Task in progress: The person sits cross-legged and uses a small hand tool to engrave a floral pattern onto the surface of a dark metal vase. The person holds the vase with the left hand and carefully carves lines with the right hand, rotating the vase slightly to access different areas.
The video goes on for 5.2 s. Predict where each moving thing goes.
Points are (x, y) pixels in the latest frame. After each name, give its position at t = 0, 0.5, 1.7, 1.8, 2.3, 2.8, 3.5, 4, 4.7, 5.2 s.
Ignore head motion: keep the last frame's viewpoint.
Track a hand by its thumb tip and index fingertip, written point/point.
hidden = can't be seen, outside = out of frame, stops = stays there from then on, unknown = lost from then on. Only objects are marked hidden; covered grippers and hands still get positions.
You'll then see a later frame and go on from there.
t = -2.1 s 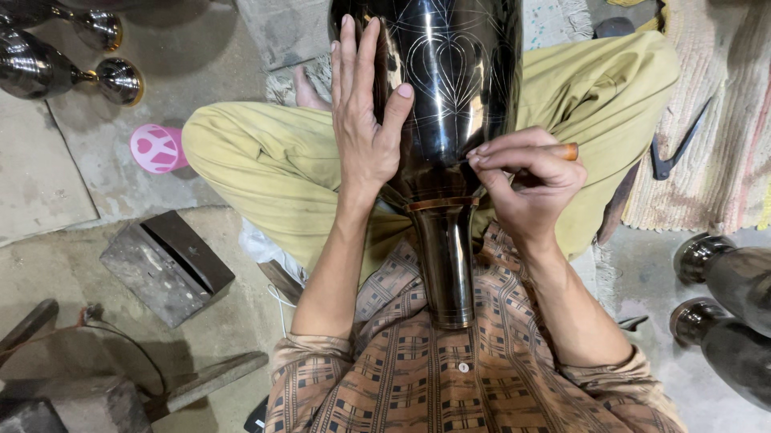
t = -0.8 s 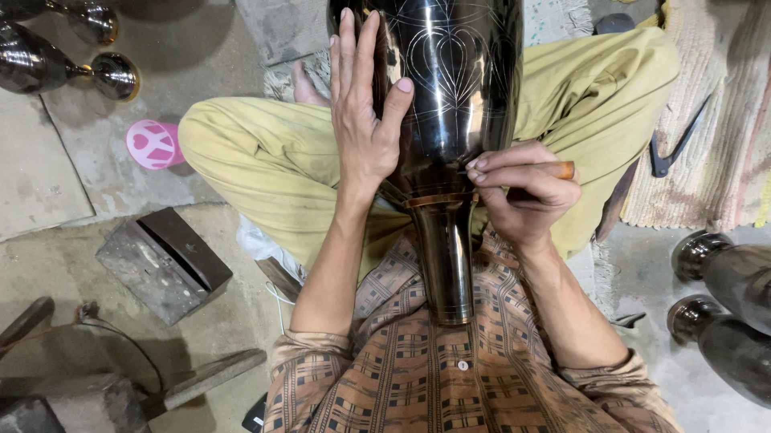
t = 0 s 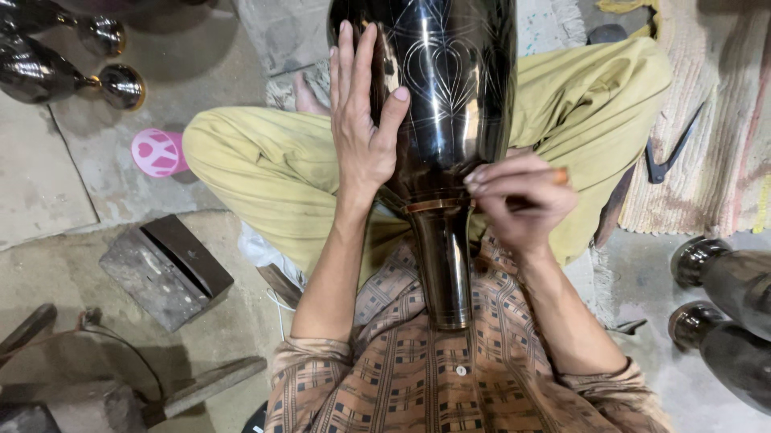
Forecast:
engraving tool with orange handle: (518, 179) (577, 113) (557, 41) (566, 55) (552, 103) (542, 56) (525, 104) (527, 103) (517, 114) (519, 121)
left hand: (403, 88)/(369, 33) (389, 81)/(364, 28) (344, 100)/(306, 52) (350, 95)/(331, 50) (380, 84)/(348, 23) (366, 108)/(328, 55) (392, 102)/(348, 40) (399, 104)/(358, 43) (406, 115)/(395, 57) (409, 118)/(395, 63)
right hand: (482, 176)/(485, 187) (570, 93)/(572, 79) (523, 26)/outside (537, 57)/(549, 13) (516, 102)/(532, 86) (514, 52)/(530, 36) (477, 110)/(484, 101) (480, 107)/(479, 100) (470, 118)/(471, 113) (472, 125)/(473, 122)

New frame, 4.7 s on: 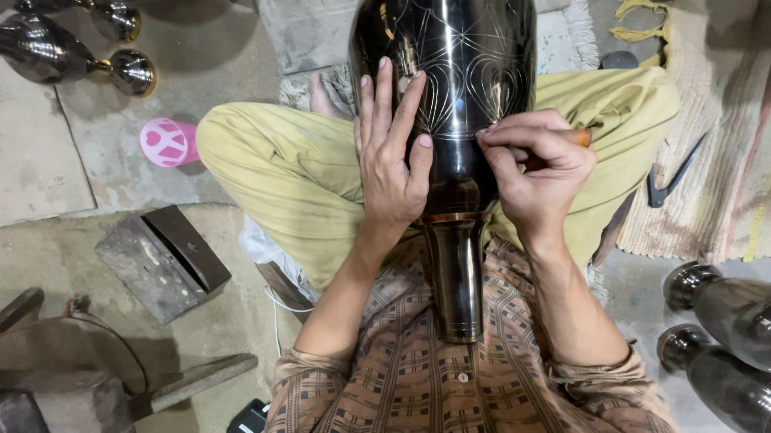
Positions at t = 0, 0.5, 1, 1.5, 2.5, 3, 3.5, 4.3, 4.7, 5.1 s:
engraving tool with orange handle: (534, 140) (535, 146) (532, 152) (533, 165) (531, 183) (524, 194) (521, 199) (554, 133) (540, 168) (552, 138)
left hand: (424, 131)/(419, 73) (427, 134)/(418, 79) (428, 134)/(417, 78) (430, 129)/(403, 70) (426, 142)/(401, 121) (422, 141)/(399, 120) (422, 140)/(397, 119) (365, 106)/(358, 74) (416, 117)/(366, 60) (400, 118)/(359, 62)
right hand: (486, 139)/(489, 134) (488, 146)/(491, 144) (484, 150)/(488, 150) (487, 164)/(490, 166) (487, 178)/(488, 184) (480, 186)/(483, 198) (481, 194)/(481, 204) (536, 111)/(531, 101) (536, 133)/(518, 148) (528, 125)/(533, 100)

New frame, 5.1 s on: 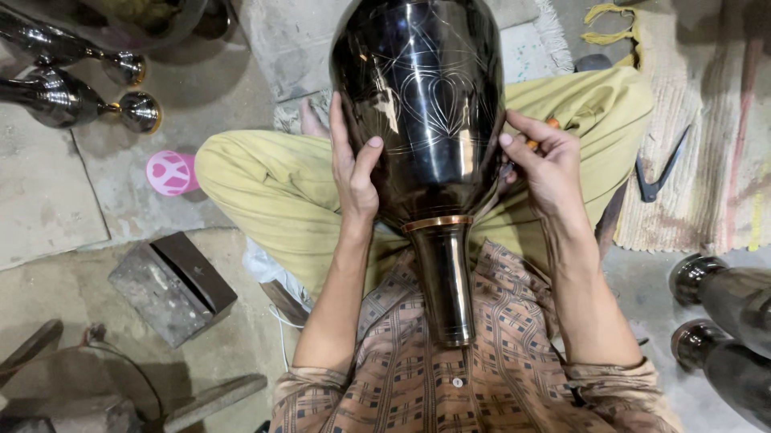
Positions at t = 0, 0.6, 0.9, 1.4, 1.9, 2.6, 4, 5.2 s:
engraving tool with orange handle: (528, 147) (517, 139) (503, 125) (499, 132) (499, 135) (497, 139) (498, 157) (499, 173)
left hand: (376, 140)/(335, 91) (375, 150)/(331, 102) (371, 153)/(330, 103) (368, 155)/(327, 106) (369, 156)/(328, 106) (377, 163)/(344, 109) stops
right hand: (503, 137)/(506, 112) (481, 151)/(489, 118) (458, 137)/(465, 117) (455, 139)/(459, 134) (454, 140)/(458, 137) (452, 144)/(454, 142) (457, 161)/(458, 159) (460, 174)/(460, 177)

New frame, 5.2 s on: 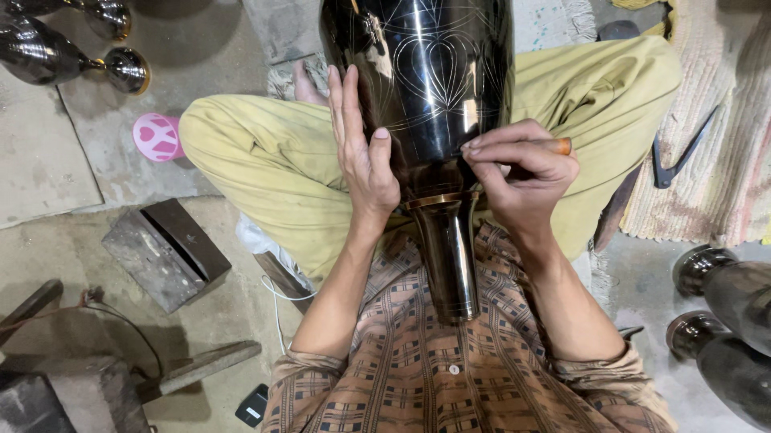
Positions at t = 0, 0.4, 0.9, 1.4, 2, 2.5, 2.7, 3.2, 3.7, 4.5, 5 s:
large dark engraved metal vase: (428, 108) (428, 107) (427, 107) (425, 106) (426, 105) (429, 100) (431, 99) (433, 92) (442, 102) (441, 96) (446, 96)
engraving tool with orange handle: (517, 149) (517, 157) (514, 165) (513, 170) (509, 178) (575, 114) (567, 29) hidden hidden hidden (581, 37)
left hand: (380, 129)/(350, 74) (380, 128)/(350, 73) (380, 126)/(351, 73) (377, 125)/(349, 69) (379, 126)/(350, 72) (381, 124)/(348, 63) (384, 125)/(349, 61) (383, 124)/(347, 59) (364, 145)/(353, 96) (371, 101)/(341, 53) (369, 106)/(344, 62)
right hand: (473, 149)/(473, 152) (472, 154)/(477, 159) (471, 163)/(473, 168) (470, 164)/(474, 174) (473, 178)/(471, 190) (584, 77)/(566, 78) (561, 17)/(543, 24) outside outside outside (543, 19)/outside

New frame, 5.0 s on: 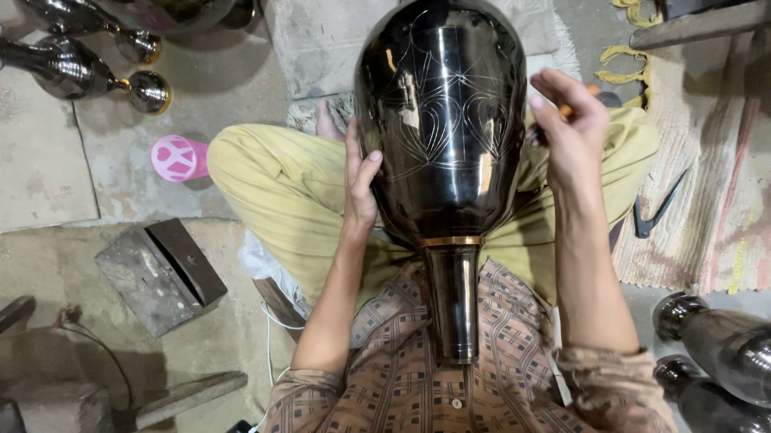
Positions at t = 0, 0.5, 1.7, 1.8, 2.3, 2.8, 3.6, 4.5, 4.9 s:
engraving tool with orange handle: (563, 113) (537, 155) (529, 170) (529, 171) (529, 170) (528, 177) (528, 190) (524, 204) (523, 208)
left hand: (376, 154)/(355, 113) (407, 175)/(383, 120) (409, 177)/(385, 125) (410, 179)/(386, 125) (409, 181)/(385, 126) (410, 180)/(384, 125) stops
right hand: (531, 96)/(544, 65) (489, 157)/(505, 132) (486, 168)/(490, 170) (484, 169)/(489, 173) (487, 164)/(490, 166) (484, 176)/(489, 180) (484, 187)/(491, 191) (488, 205)/(490, 209) (485, 204)/(490, 211)

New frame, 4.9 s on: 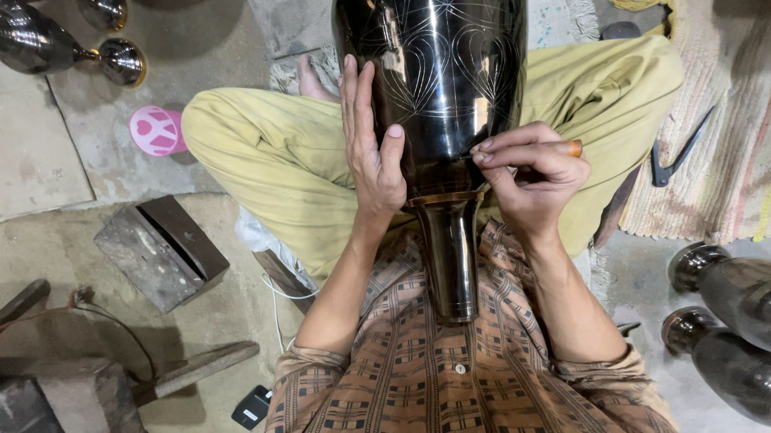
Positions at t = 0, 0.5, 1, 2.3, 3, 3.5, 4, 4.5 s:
engraving tool with orange handle: (523, 153) (524, 158) (520, 170) hidden (565, 117) (542, 96) (534, 102) (531, 103)
left hand: (397, 124)/(366, 72) (395, 125)/(366, 71) (395, 123)/(364, 72) (387, 104)/(338, 53) (400, 107)/(343, 54) unknown
right hand: (481, 153)/(486, 160) (481, 158)/(487, 165) (480, 169)/(484, 181) (541, 96)/(517, 109) (540, 98)/(544, 78) (486, 102)/(502, 75) (486, 104)/(490, 103) (483, 106)/(485, 104)

